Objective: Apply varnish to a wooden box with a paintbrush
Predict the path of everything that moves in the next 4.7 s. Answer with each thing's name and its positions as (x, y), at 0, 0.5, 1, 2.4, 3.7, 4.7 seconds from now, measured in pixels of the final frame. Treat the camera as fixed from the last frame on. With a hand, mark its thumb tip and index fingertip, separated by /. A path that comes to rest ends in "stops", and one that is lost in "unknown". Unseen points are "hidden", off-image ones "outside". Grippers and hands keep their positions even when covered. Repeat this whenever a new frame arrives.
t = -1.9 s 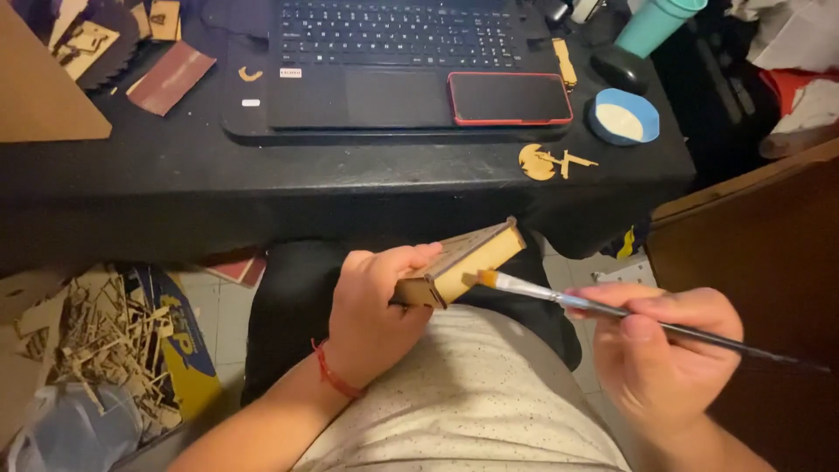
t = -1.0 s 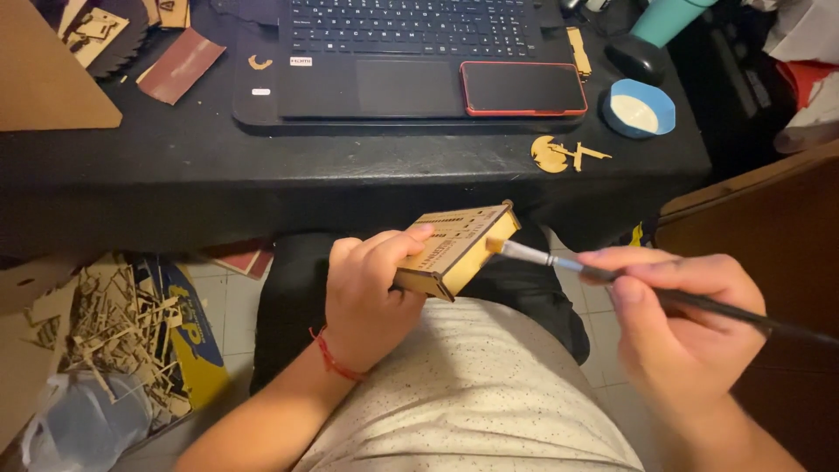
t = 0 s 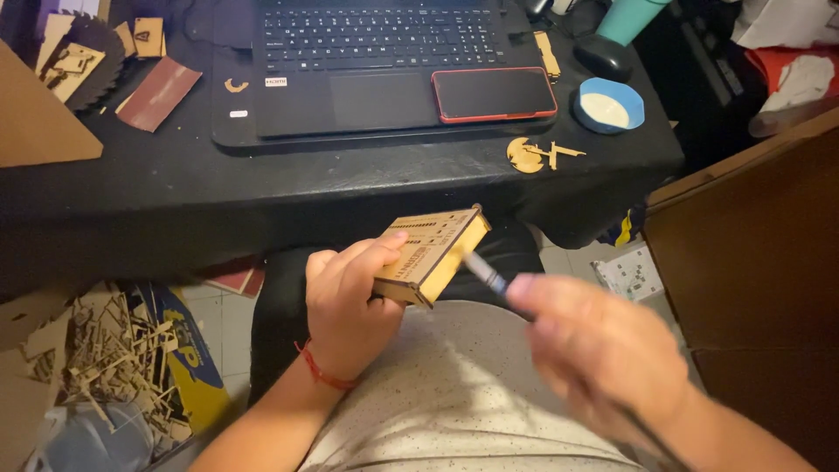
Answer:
black-handled paintbrush: (566, 351) (574, 364) (617, 330) (599, 339) (598, 287) (619, 320)
right hand: (539, 351)/(537, 324) (557, 385)/(537, 354) (563, 305)/(580, 307) (550, 317)/(546, 317) (561, 276)/(574, 279) (562, 296)/(575, 302)

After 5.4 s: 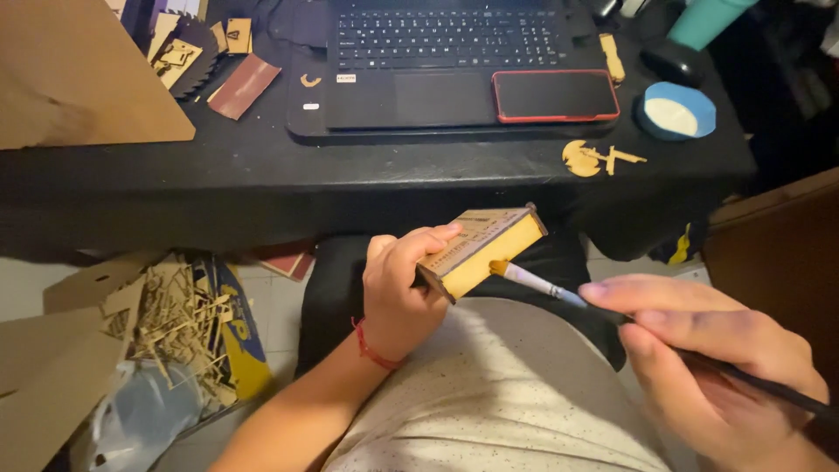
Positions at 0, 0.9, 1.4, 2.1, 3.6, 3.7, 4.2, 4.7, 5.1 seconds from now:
small wooden box: (481, 250) (482, 251) (477, 253) (464, 260) (399, 281) (403, 281) (472, 260) (501, 261) (503, 268)
black-handled paintbrush: (662, 341) (600, 386) (683, 356) (736, 327) (802, 121) (781, 128) (779, 130) (707, 263) (659, 320)
left hand: (440, 258)/(440, 245) (453, 254)/(443, 245) (456, 260)/(442, 249) (439, 273)/(469, 235) (388, 265)/(441, 275) (398, 268)/(445, 275) (460, 232)/(506, 255) (477, 223)/(514, 245) (479, 229)/(514, 247)
right hand: (627, 338)/(649, 325) (575, 399)/(571, 374) (625, 325)/(645, 328) (760, 355)/(779, 339) (788, 110)/(773, 118) (794, 120)/(773, 126) (799, 119)/(744, 140) (667, 250)/(676, 243) (644, 329)/(662, 311)

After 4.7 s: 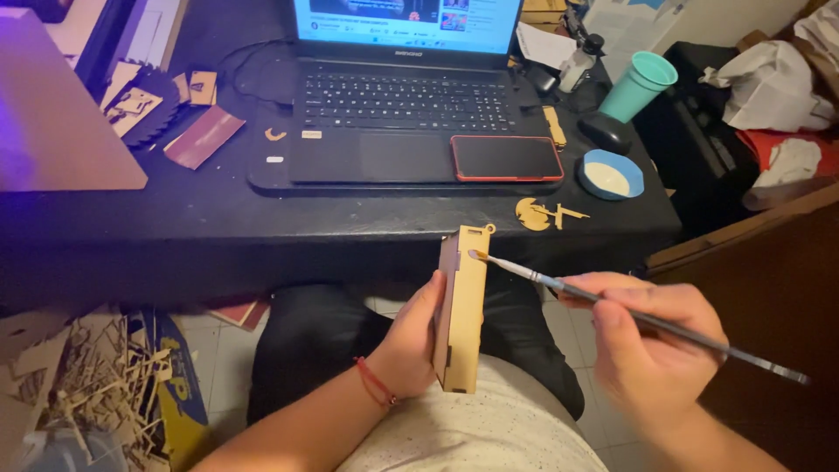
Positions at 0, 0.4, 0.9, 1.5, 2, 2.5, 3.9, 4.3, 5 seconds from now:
small wooden box: (461, 309) (464, 317) (465, 320) (462, 308) (457, 297) (462, 309) (470, 339) (471, 336) (474, 343)
black-handled paintbrush: (636, 315) (600, 367) (639, 377) (584, 414) (574, 405) (610, 392) (675, 285) (689, 296) (687, 288)
left hand: (439, 273)/(473, 294) (441, 279)/(473, 297) (443, 279)/(472, 298) (439, 273)/(468, 283) (432, 270)/(470, 276) (437, 274)/(474, 287) (449, 295)/(480, 296) (451, 297)/(482, 298) (454, 304)/(485, 303)
right hand: (604, 303)/(610, 297) (589, 376)/(602, 360) (606, 369)/(616, 354) (583, 398)/(561, 385) (563, 410)/(575, 392) (588, 394)/(588, 379) (679, 290)/(702, 277) (690, 302)/(721, 293) (672, 287)/(690, 280)

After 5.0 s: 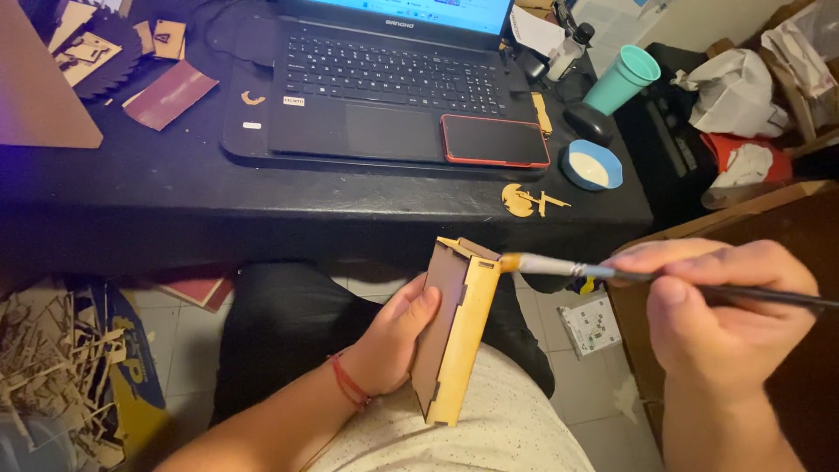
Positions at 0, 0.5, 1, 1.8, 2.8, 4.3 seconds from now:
black-handled paintbrush: (671, 281) (665, 302) (652, 262) (597, 371) (597, 365) (607, 369)
right hand: (658, 279)/(674, 273) (676, 313)/(692, 293) (633, 259)/(655, 254) (596, 376)/(590, 353) (603, 369)/(579, 331) (576, 371)/(591, 356)

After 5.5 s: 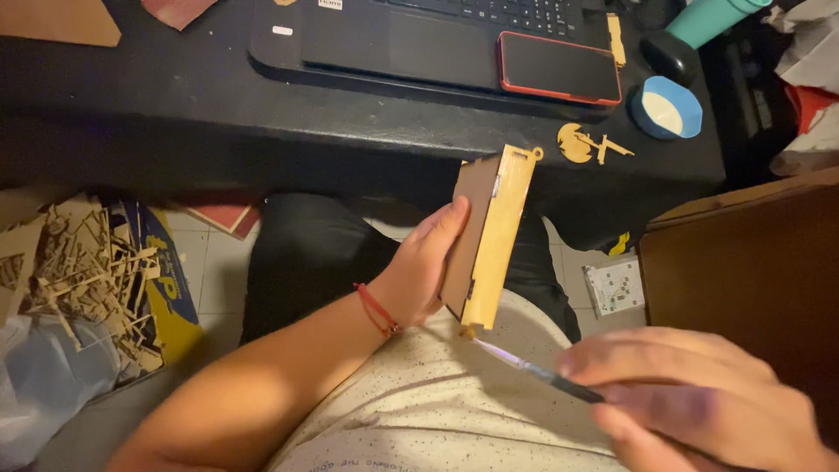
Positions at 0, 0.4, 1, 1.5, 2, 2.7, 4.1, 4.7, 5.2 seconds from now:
small wooden box: (489, 239) (488, 234) (484, 231) (487, 234) (487, 239) (492, 249) (499, 275) stops
black-handled paintbrush: (603, 400) (607, 395) (616, 388) (667, 346) (675, 304) (710, 298) (719, 232) (750, 248) (768, 212)
left hand: (465, 202)/(501, 220) (463, 201)/(498, 216) (461, 201)/(493, 222) (463, 203)/(503, 218) (462, 204)/(501, 221) (467, 209)/(500, 219) (478, 227)/(517, 243) (486, 229)/(512, 231) (484, 228)/(514, 231)
right hand: (592, 407)/(598, 408) (596, 400)/(605, 402) (593, 392)/(600, 377) (632, 356)/(651, 341) (656, 323)/(692, 306) (705, 321)/(751, 295) (734, 234)/(759, 219) (742, 257)/(779, 240) (823, 217)/outside

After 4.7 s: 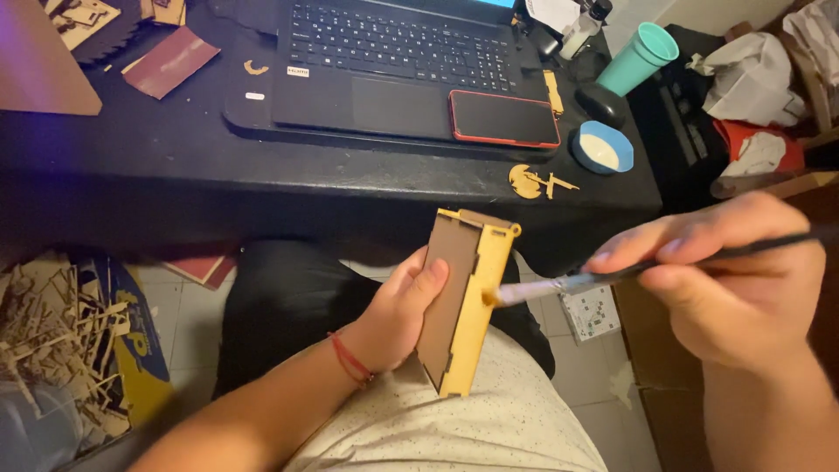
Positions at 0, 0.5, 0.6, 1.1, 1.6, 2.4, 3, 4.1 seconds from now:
black-handled paintbrush: (655, 265) (665, 235) (656, 291) (668, 262) (676, 264) (678, 341) (667, 351) (678, 328)
right hand: (651, 273)/(675, 257) (701, 236)/(721, 215) (676, 323)/(713, 316) (670, 257)/(695, 272) (653, 251)/(695, 255) (641, 332)/(672, 321) (635, 368)/(663, 335) (670, 371)/(650, 301)

